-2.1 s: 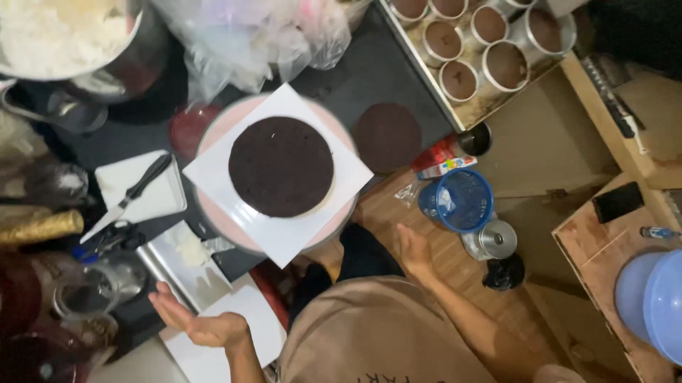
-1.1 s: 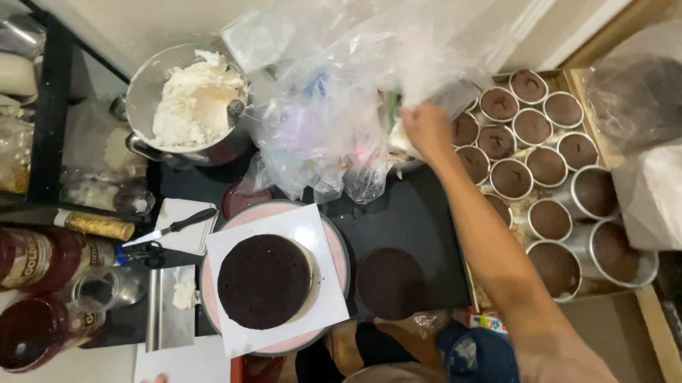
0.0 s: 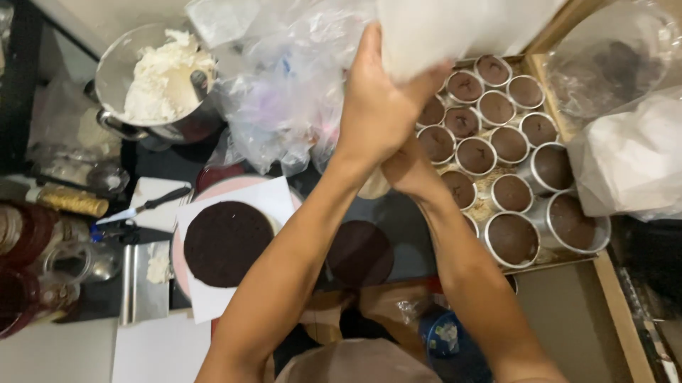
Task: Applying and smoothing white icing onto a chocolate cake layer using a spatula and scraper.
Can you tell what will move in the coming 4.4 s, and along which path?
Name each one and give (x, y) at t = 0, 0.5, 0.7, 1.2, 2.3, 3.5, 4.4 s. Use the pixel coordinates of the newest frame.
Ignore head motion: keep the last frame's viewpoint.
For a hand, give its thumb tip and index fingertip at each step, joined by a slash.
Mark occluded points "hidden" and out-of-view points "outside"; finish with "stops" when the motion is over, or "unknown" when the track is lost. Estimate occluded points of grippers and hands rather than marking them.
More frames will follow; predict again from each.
piping bag of white icing: (410, 85) (354, 182) (351, 243) (321, 299) (321, 290) (318, 291) (314, 296)
chocolate cake on white square board: (227, 244) (227, 244) (227, 244) (227, 235) (222, 236) (215, 235) (208, 242)
pink cake turntable: (237, 245) (237, 245) (237, 245) (219, 245) (218, 252) stops
right hand: (370, 141)/(371, 108) (335, 182)/(327, 198) (356, 225)/(341, 251) (336, 281)/(310, 296) (319, 267)/(304, 283) (313, 267)/(297, 287) (310, 272)/(294, 293)

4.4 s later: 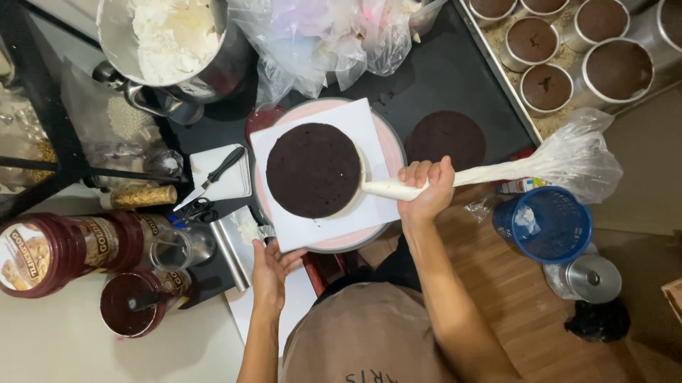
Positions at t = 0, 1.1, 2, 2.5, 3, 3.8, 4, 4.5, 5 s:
piping bag of white icing: (469, 176) (478, 181) (485, 180) (482, 174) (480, 169) (447, 124) (478, 113) (510, 154) (496, 155)
pink cake turntable: (328, 174) (328, 175) (328, 179) (329, 179) (331, 181) (313, 179) stops
left hand: (255, 241)/(291, 240) (254, 242)/(299, 249) (243, 246)/(297, 248) (253, 244)/(305, 254) (264, 250)/(314, 263) (464, 176)/(422, 137) (501, 125)/(451, 159) (494, 167)/(483, 108) (243, 225)/(239, 219)
right hand: (448, 158)/(436, 185) (452, 162)/(438, 190) (460, 159)/(443, 187) (451, 154)/(438, 184) (441, 152)/(432, 181) (420, 162)/(409, 162) (408, 179)/(411, 140) (419, 175)/(412, 166) (455, 152)/(429, 166)

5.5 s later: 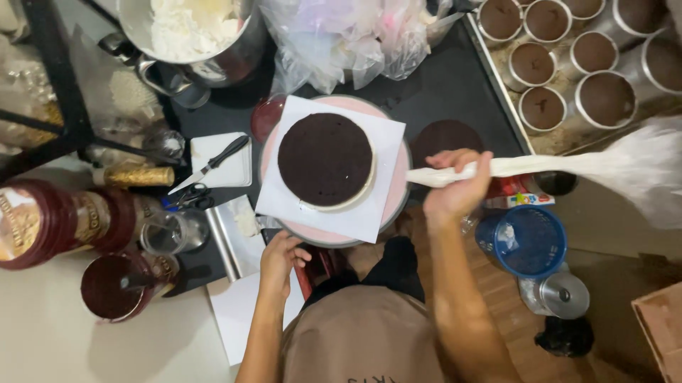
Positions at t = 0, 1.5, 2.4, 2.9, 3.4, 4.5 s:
piping bag of white icing: (522, 165) (503, 51) outside outside outside outside
chocolate cake on white square board: (325, 160) (331, 144) stops
pink cake turntable: (336, 170) (341, 153) stops
metal bench scraper: (234, 234) (234, 234) (234, 234) (234, 234) (234, 234) (261, 222)
left hand: (290, 240)/(296, 229) (370, 238)/(373, 249) (402, 240)/(396, 248) (393, 260)/(391, 271) (265, 261)/(262, 260) (256, 245)/(246, 250)
right hand: (492, 151)/(464, 167) (583, 47)/(571, 44) outside outside (478, 10)/(465, 3) (344, 216)/(343, 205)

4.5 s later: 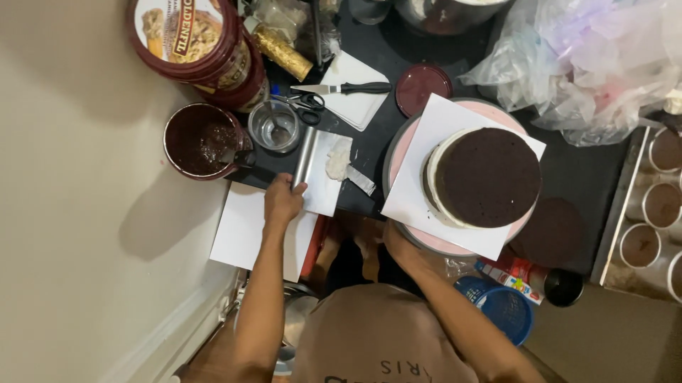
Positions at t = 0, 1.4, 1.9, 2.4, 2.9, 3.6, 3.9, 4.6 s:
chocolate cake on white square board: (488, 178) (488, 178) (488, 178) (488, 178) (488, 178) (488, 178) (488, 178) (481, 191)
metal bench scraper: (323, 170) (294, 223) (317, 246) (315, 240) (348, 256) (332, 217) (337, 205) (349, 203)
large offset spatula with black handle: (362, 182) outside outside outside outside (657, 272) (650, 304) (487, 304)
left hand: (304, 184)/(289, 179) (329, 237)/(336, 216) (339, 261)/(347, 241) (344, 259)/(343, 241) (372, 270)/(376, 238) (338, 237)/(344, 212) (331, 233)/(336, 200) (324, 191)/(360, 188)
right hand: (390, 227)/(396, 217) (681, 248)/outside (666, 198)/(673, 184) (667, 190)/(674, 175) outside (597, 275)/(603, 249) (609, 319)/(626, 296) (474, 326)/(484, 313)

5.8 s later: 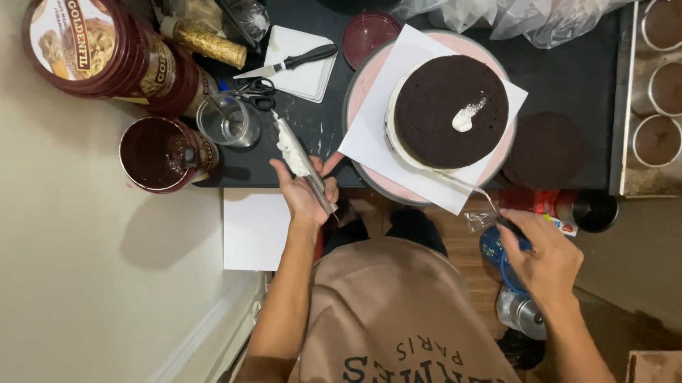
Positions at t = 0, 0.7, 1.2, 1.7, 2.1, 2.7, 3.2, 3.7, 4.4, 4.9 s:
chocolate cake on white square board: (450, 113) (453, 113) (454, 110) (453, 109) (453, 108) (457, 102) (453, 100) stops
metal bench scraper: (303, 165) (319, 171) (320, 167) (322, 170) (332, 179) (324, 171) (323, 168) (329, 179) (325, 171) (331, 178)
large offset spatula with black handle: (480, 193) (484, 195) (500, 188) (483, 198) (486, 187) (484, 191) (519, 184) (497, 176) (500, 173) (493, 174)
left hand: (268, 161)/(317, 170) (279, 161)/(327, 173) (280, 158)/(329, 168) (283, 160)/(331, 153) (290, 166)/(338, 158) (289, 161)/(338, 172) (287, 158)/(330, 148) (297, 164)/(339, 158) stops
right hand: (501, 228)/(507, 214) (506, 229)/(513, 211) (527, 216)/(530, 205) (508, 233)/(513, 216) (506, 218)/(512, 203) (509, 227)/(516, 208) (544, 211)/(546, 200) (513, 204)/(520, 191) (520, 205)/(523, 191) (512, 201)/(516, 185)

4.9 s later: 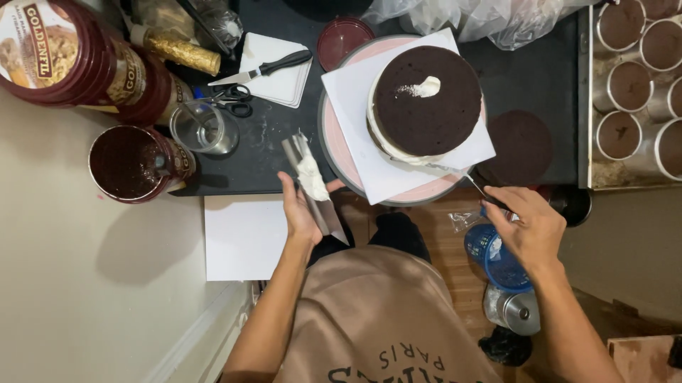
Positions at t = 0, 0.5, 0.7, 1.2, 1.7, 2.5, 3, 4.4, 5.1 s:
large offset spatula with black handle: (467, 176) (472, 187) (456, 181) (479, 176) (467, 165) (487, 173) (457, 174) (471, 176) (472, 168)
left hand: (276, 174)/(319, 163) (275, 172)/(318, 159) (277, 172)/(317, 157) (271, 167)/(306, 151) (280, 174)/(319, 162) (286, 176)/(322, 163) (275, 173)/(310, 157) (275, 168)/(314, 158) (284, 166)/(325, 162)
right hand: (486, 201)/(489, 186) (495, 217)/(500, 200) (478, 212)/(484, 194) (508, 201)/(509, 188) (488, 198)/(494, 184) (514, 202)/(518, 188) (479, 203)/(485, 188) (496, 208)/(501, 195) (486, 196)/(491, 179)

